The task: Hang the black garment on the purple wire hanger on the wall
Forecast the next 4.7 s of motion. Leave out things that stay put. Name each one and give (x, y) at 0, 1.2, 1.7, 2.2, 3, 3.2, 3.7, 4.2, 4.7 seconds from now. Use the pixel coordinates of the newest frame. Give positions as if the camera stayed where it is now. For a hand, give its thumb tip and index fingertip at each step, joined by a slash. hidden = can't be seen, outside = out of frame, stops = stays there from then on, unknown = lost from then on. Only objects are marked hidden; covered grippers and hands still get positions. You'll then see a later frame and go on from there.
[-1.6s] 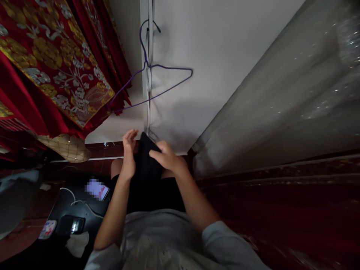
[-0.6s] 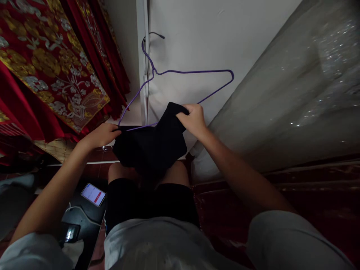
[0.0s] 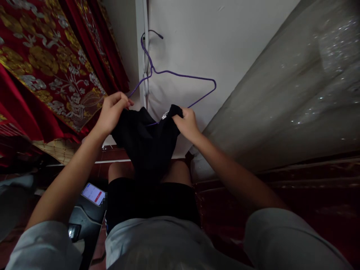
black garment: (148, 144) (159, 128) (159, 120) (140, 150) (133, 162) (141, 147) (146, 124) (154, 132) (154, 120)
purple wire hanger: (156, 84) (145, 81) (142, 75) (109, 99) (122, 131) (142, 109) (148, 71) (151, 76) (154, 81)
left hand: (127, 102)/(127, 102) (115, 94)/(115, 88) (109, 93)/(111, 94) (119, 85)/(125, 99) (134, 127)/(136, 109) (113, 118)/(115, 115) (117, 129)/(109, 123) (151, 143)/(150, 141) (158, 147)/(156, 142)

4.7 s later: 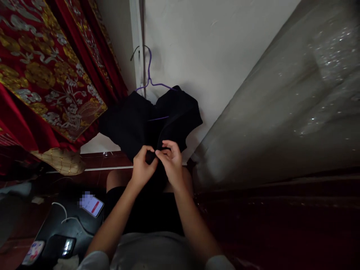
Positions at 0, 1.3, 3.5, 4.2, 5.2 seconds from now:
black garment: (152, 129) (152, 133) (150, 147) (140, 172) (158, 150)
purple wire hanger: (150, 92) (150, 92) (150, 92) (150, 92) (167, 88)
left hand: (155, 157)/(153, 152) (153, 165)/(148, 168) (112, 154)/(117, 154) unknown
right hand: (159, 149)/(164, 142) (156, 159)/(154, 162) (159, 161)/(160, 165) (143, 161)/(139, 162) (187, 111)/(192, 118)

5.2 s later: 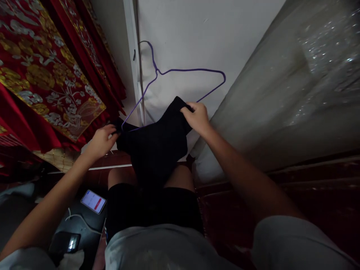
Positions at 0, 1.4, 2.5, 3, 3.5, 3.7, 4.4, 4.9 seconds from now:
black garment: (156, 146) (160, 130) (116, 166) (137, 124) (151, 133) (149, 130) (147, 128) (147, 128)
purple wire hanger: (163, 86) (146, 87) (94, 136) (128, 68) (140, 88) (138, 92) stops
left hand: (119, 134)/(118, 139) (118, 101)/(111, 100) (102, 133)/(104, 137) (93, 130)/(97, 120) (148, 154)/(148, 152) (154, 159)/(155, 159) (152, 163)/(146, 159) (151, 164)/(148, 158)
right hand: (183, 108)/(188, 115) (208, 92)/(193, 97) (160, 129)/(157, 129) (194, 72)/(183, 75) (202, 94)/(198, 94) (177, 125)/(183, 116) (151, 159)/(152, 162) (152, 161)/(152, 164)

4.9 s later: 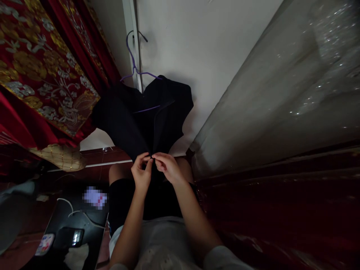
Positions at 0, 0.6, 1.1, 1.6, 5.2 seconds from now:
black garment: (146, 121) (141, 124) (146, 126) (144, 128) (134, 153)
purple wire hanger: (138, 83) (138, 83) (138, 83) (138, 83) (93, 102)
left hand: (152, 159)/(148, 153) (157, 156)/(160, 157) (147, 94)/(144, 96) (99, 138)/(104, 143) (111, 99)/(105, 105)
right hand: (153, 156)/(153, 158) (147, 86)/(151, 95) (143, 101)/(149, 106) (150, 145)/(153, 149) (173, 110)/(150, 125)

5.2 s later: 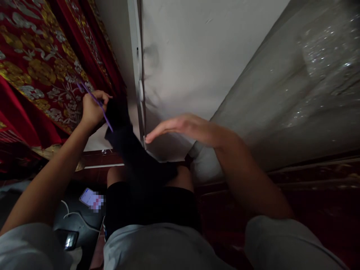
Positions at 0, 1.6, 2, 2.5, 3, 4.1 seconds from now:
black garment: (134, 156) (145, 134) (135, 135) (149, 127) (148, 127) (145, 124)
purple wire hanger: (98, 106) (145, 90) stops
left hand: (115, 104)/(109, 109) (111, 136)/(104, 130) (117, 150)/(111, 147) (149, 166)/(150, 159) (149, 160)/(151, 161) unknown
right hand: (171, 119)/(150, 131) (194, 99)/(196, 103) (145, 145)/(149, 148) (150, 158)/(151, 165) (153, 141)/(152, 145) (151, 132)/(152, 137)

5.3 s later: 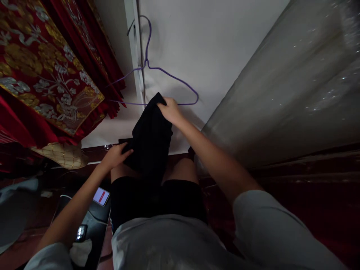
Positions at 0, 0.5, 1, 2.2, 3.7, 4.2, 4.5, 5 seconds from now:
black garment: (150, 141) (158, 140) (150, 136) (160, 123) (137, 115) (151, 125) (142, 118) (144, 119)
purple wire hanger: (147, 79) (163, 70) (159, 76) (148, 77) hidden (138, 78) stops
left hand: (134, 151)/(131, 151) (118, 123)/(116, 129) (123, 96)/(126, 102) (113, 90)/(111, 101) (122, 120)/(125, 107) (148, 145)/(145, 146) (148, 148)/(140, 139) (154, 155)/(151, 148)
right hand: (159, 103)/(157, 102) (180, 101)/(186, 104) (170, 109)/(172, 109) (224, 72)/(201, 93) unknown

